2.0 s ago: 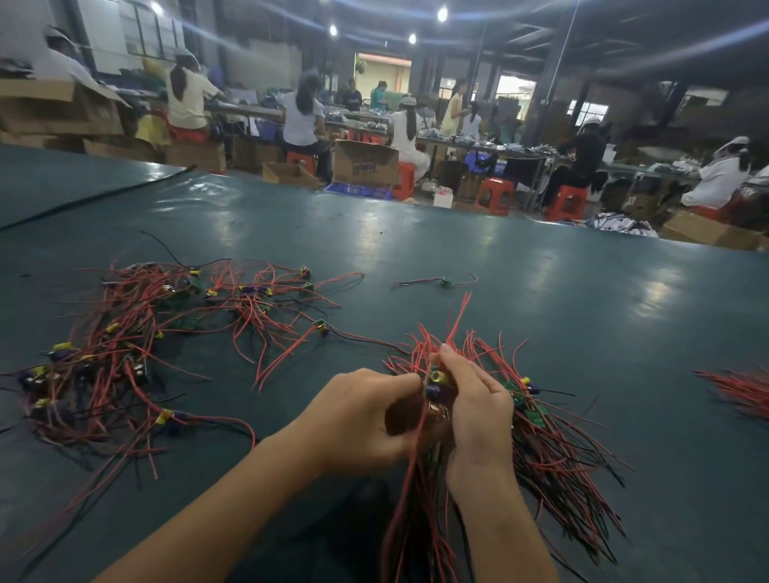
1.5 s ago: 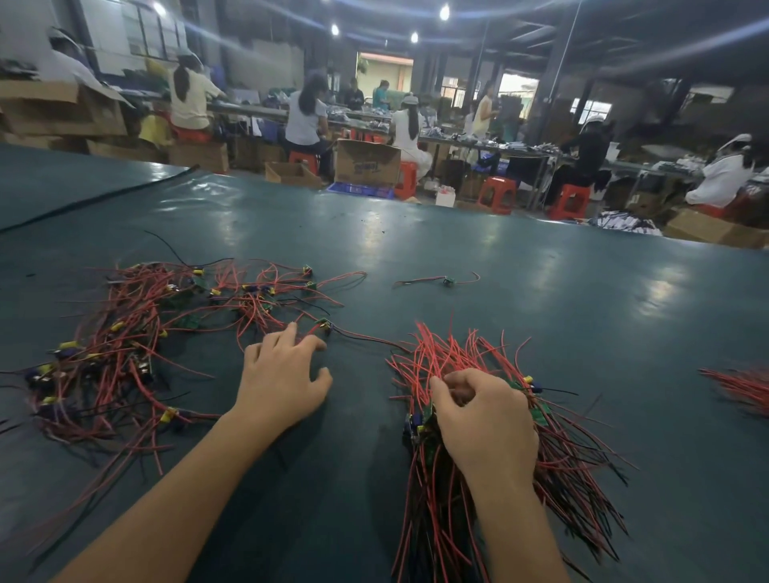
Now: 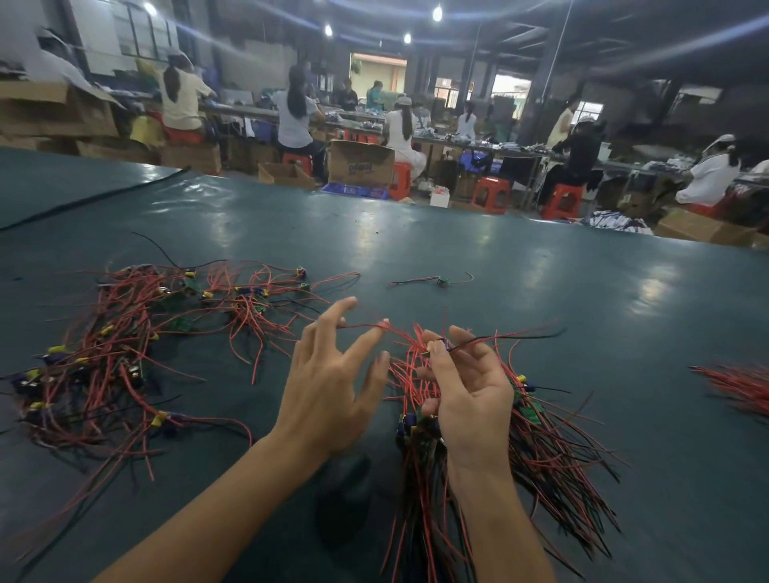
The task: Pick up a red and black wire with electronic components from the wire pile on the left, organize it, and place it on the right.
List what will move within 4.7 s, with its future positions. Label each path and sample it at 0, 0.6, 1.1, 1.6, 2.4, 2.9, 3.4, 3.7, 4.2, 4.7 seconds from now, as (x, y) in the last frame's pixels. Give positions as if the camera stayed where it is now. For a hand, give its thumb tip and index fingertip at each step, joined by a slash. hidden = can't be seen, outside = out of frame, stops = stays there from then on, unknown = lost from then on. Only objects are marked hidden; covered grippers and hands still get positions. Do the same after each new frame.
red and black wire with small circuit board: (442, 345) (404, 349) (390, 352) (404, 362) (385, 358) (385, 355) (389, 366) (328, 327) (371, 361) (376, 369)
left hand: (382, 354)/(377, 325) (391, 343)/(407, 332) (383, 329)/(387, 347) (401, 345)/(403, 380) (385, 334)/(390, 370) (387, 332)/(392, 370) (403, 342)/(396, 382) (335, 306)/(336, 335) (368, 327)/(364, 386) (375, 326)/(380, 401)
right hand: (432, 342)/(443, 331) (408, 352)/(411, 352) (412, 343)/(388, 353) (409, 349)/(388, 369) (486, 347)/(470, 345) (408, 341)/(390, 352) (446, 346)/(436, 354) (545, 358)/(534, 359) (399, 350)/(379, 358) (375, 357)/(374, 366)

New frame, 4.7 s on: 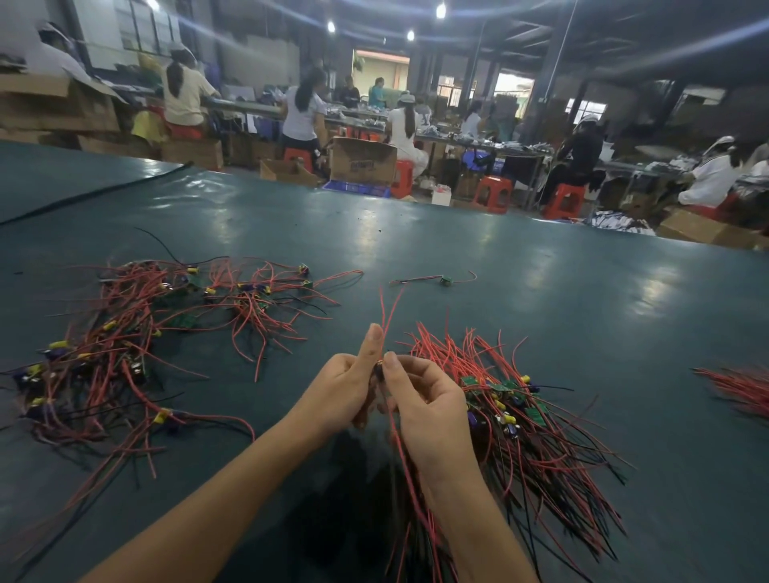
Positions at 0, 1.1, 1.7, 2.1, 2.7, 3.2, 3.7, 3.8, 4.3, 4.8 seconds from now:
red and black wire with small circuit board: (380, 368) (397, 356) (393, 361) (391, 359) (382, 361) (364, 353) (418, 388) (426, 389) hidden hidden
left hand: (381, 326)/(384, 401) (390, 335)/(400, 377) (392, 331)/(380, 398) (401, 341)/(387, 393) (394, 340)/(383, 390) (388, 320)/(375, 388) (417, 401)/(416, 377) (415, 411)/(412, 390) (294, 328)/(289, 301) (266, 327)/(274, 317)
right hand: (380, 356)/(379, 365) (409, 343)/(395, 357) (406, 347)/(396, 371) (398, 350)/(386, 367) (473, 345)/(473, 342) (531, 351)/(499, 351) (423, 347)/(399, 363) (435, 344)/(404, 368) (427, 359)/(433, 411) (419, 363)/(449, 342)

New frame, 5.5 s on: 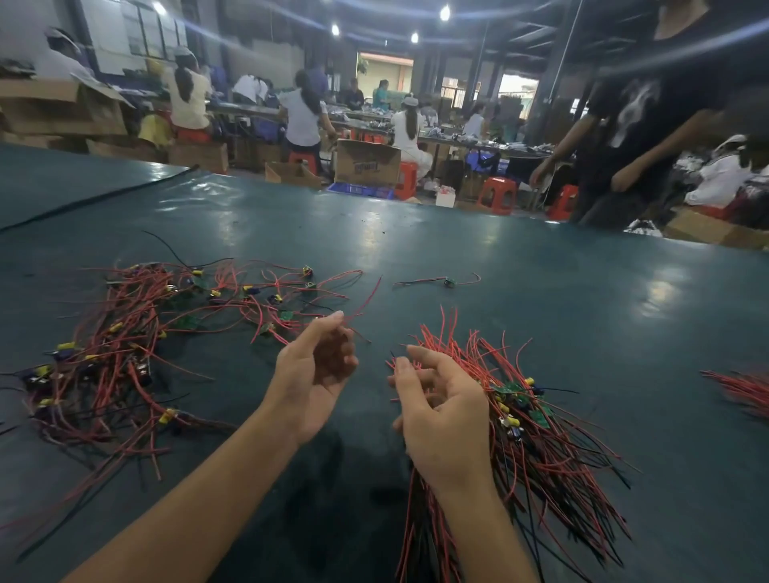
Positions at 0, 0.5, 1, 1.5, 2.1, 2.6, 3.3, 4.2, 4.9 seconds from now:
red and black wire with small circuit board: (333, 327) (364, 367) (349, 349) (345, 335) (388, 348) (403, 358) (398, 361) (389, 362) (403, 369)
left hand: (345, 317)/(343, 328) (396, 362)/(407, 381) (362, 354)/(363, 355) (345, 319)/(361, 317) (388, 336)/(391, 348) (412, 340)/(410, 385) (407, 345)/(399, 398) (401, 342)/(396, 394) (415, 349)/(400, 404)
right hand: (399, 358)/(401, 347) (393, 361)/(387, 361) (396, 373)/(391, 376) (411, 363)/(401, 372) (416, 347)/(410, 353) (409, 346)/(390, 373) (445, 339)/(430, 354) (494, 345)/(485, 347) (465, 347)/(457, 352)

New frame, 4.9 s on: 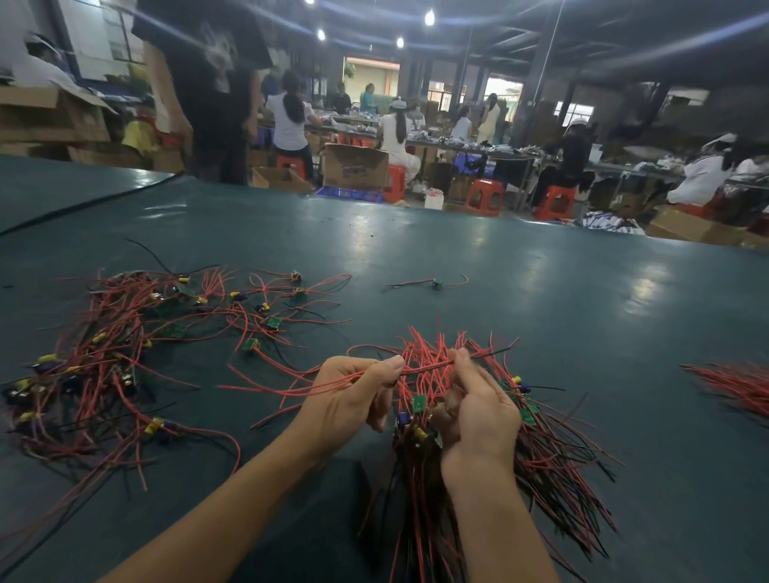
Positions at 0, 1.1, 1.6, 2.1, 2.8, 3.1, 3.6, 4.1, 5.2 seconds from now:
red and black wire with small circuit board: (392, 373) (373, 370) (383, 363) (384, 356) (377, 360) (374, 355) (409, 375) hidden hidden
red and black wire with small circuit board: hidden hidden hidden hidden hidden hidden (342, 362) (342, 362) (376, 345)
left hand: (403, 353)/(389, 408) (375, 334)/(371, 397) unknown
right hand: (453, 349)/(445, 354) (381, 356)/(367, 376) (395, 357)/(393, 366) (390, 355)/(378, 360) (476, 353)/(476, 358) (482, 351)/(479, 353) (416, 347)/(405, 357) (444, 377)/(447, 390) (385, 357)/(368, 360)

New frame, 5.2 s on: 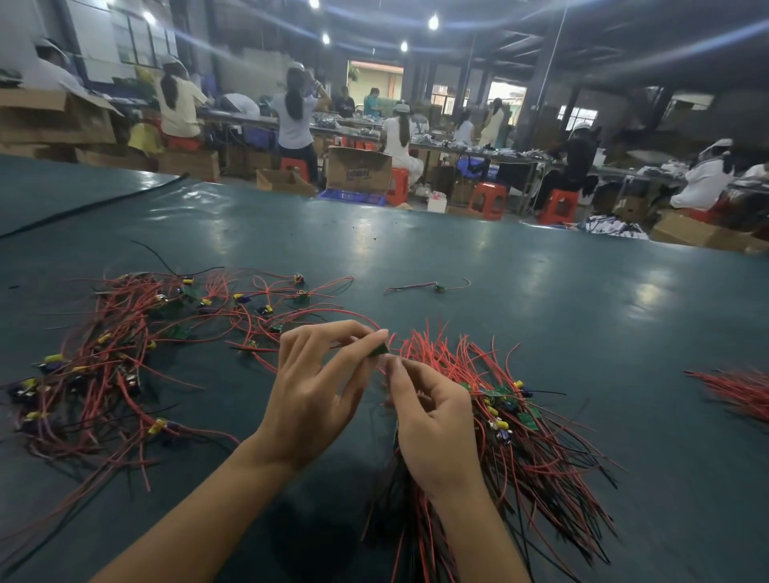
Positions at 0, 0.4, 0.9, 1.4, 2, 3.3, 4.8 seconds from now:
red and black wire with small circuit board: (379, 349) (345, 325) (400, 359) (389, 375) (419, 368) (397, 380) (381, 359)
left hand: (374, 350)/(382, 326) (348, 328)/(354, 307) (393, 372)/(402, 368) (387, 363)/(370, 366) (422, 397)/(396, 424) (407, 367)/(386, 405) (386, 341)/(388, 362)
right hand: (388, 361)/(371, 364) (368, 385)/(367, 363) (408, 348)/(383, 359) (398, 366)/(386, 372) (435, 354)/(421, 357) (447, 352)/(438, 352) (509, 350)/(496, 346)

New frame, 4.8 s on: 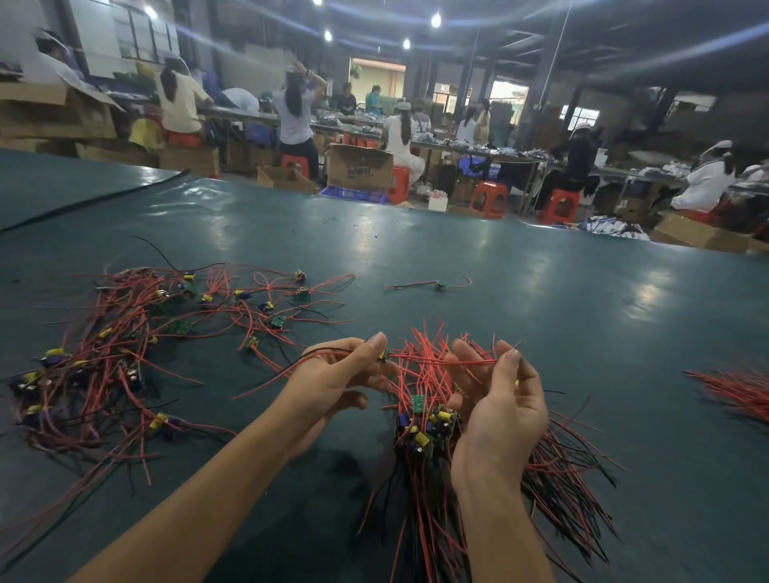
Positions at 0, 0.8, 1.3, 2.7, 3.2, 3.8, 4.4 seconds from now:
red and black wire with small circuit board: (382, 356) (366, 342) (393, 361) (381, 364) (377, 357) (359, 325) (375, 345)
left hand: (387, 337)/(389, 359) (374, 318)/(387, 351) (389, 336)/(379, 389) (385, 361)/(370, 391) (391, 338)/(391, 374) (353, 308)/(369, 334) (371, 321)/(391, 355)
right hand: (509, 348)/(497, 344) (416, 346)/(381, 363) (403, 352)/(398, 365) (474, 353)/(465, 355) (493, 349)/(473, 350) (467, 352)/(445, 339) (398, 374)/(396, 337)

